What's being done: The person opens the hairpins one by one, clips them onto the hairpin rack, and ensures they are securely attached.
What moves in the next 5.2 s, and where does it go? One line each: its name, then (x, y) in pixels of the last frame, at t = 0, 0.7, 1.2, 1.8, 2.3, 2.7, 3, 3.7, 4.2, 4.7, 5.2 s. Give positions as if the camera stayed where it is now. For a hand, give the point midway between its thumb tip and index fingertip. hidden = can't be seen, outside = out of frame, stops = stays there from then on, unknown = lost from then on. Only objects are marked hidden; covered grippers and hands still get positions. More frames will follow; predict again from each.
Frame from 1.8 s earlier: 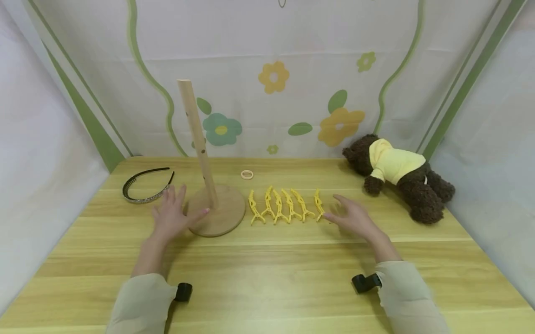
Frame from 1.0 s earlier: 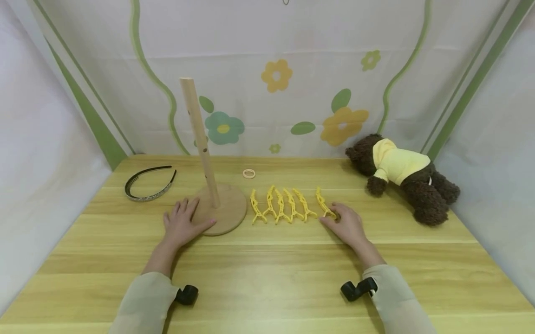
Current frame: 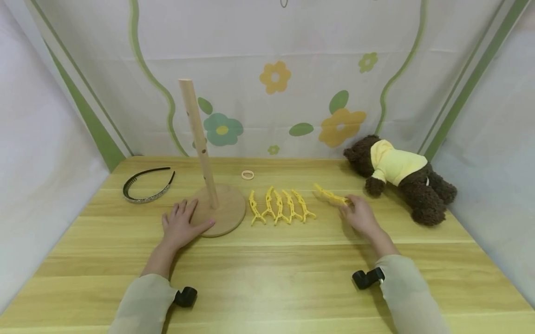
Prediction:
yellow hair clip: (331, 197) (274, 193) (236, 196) (217, 197) stops
right hand: (345, 202) (289, 196) (252, 195) (232, 196) (230, 194) (242, 185) (272, 185) (310, 203) (306, 218) (313, 215) (323, 206)

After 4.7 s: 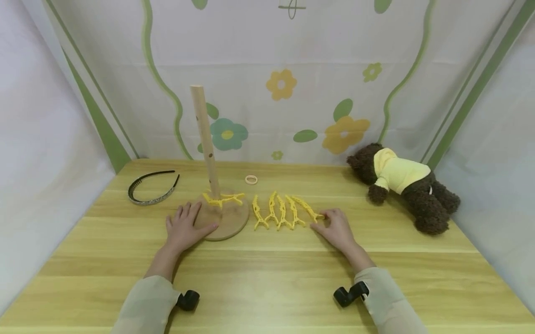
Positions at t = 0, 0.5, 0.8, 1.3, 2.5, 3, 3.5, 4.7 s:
yellow hair clip: (307, 208) (312, 205) (310, 193) (289, 186) (223, 184) (218, 185) stops
right hand: (316, 220) (326, 211) (324, 198) (302, 192) (236, 188) (231, 187) (233, 183) (304, 216)

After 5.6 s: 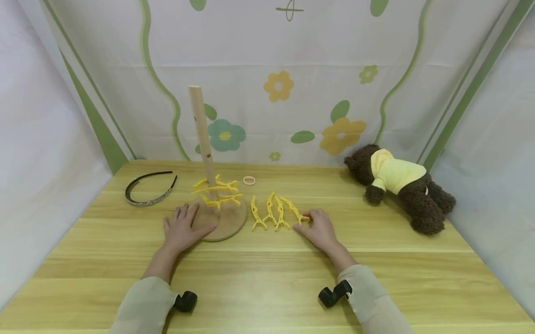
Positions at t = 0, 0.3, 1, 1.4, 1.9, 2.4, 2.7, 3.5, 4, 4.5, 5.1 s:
yellow hair clip: (293, 210) (296, 208) (302, 192) (282, 177) (245, 171) (218, 172) (213, 173) stops
right hand: (298, 222) (303, 221) (315, 195) (297, 181) (259, 176) (232, 175) (228, 174) (225, 172) (251, 171) (283, 193) (284, 222)

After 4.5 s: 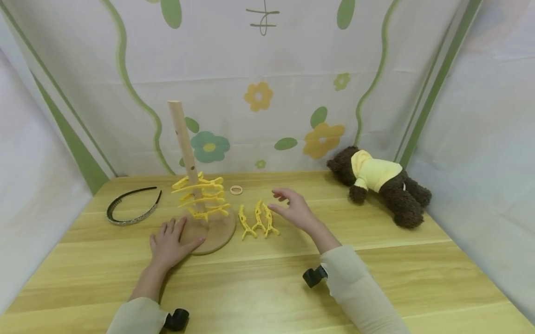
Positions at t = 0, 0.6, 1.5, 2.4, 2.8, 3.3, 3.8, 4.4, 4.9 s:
yellow hair clip: (269, 220) (269, 220) (274, 216) (291, 206) (294, 193) (273, 167) (237, 162) (201, 167) (196, 168)
right hand: (269, 199) (272, 227) (277, 231) (303, 210) (305, 194) (288, 170) (253, 164) (217, 167) (209, 168)

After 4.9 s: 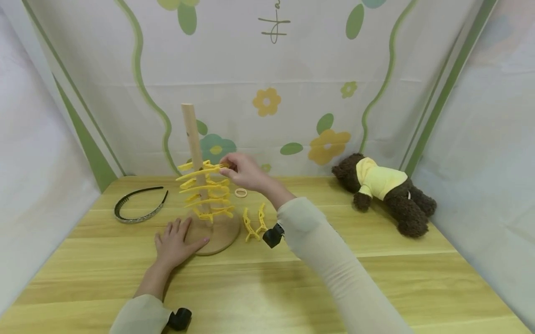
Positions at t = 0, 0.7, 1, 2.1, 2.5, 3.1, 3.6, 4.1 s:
yellow hair clip: (262, 219) (262, 219) (262, 219) (262, 219) (262, 218) (268, 220) (272, 219) (287, 191)
right hand: (217, 170) (216, 167) (221, 163) (265, 228) (270, 229) (275, 229) (284, 222) (300, 193)

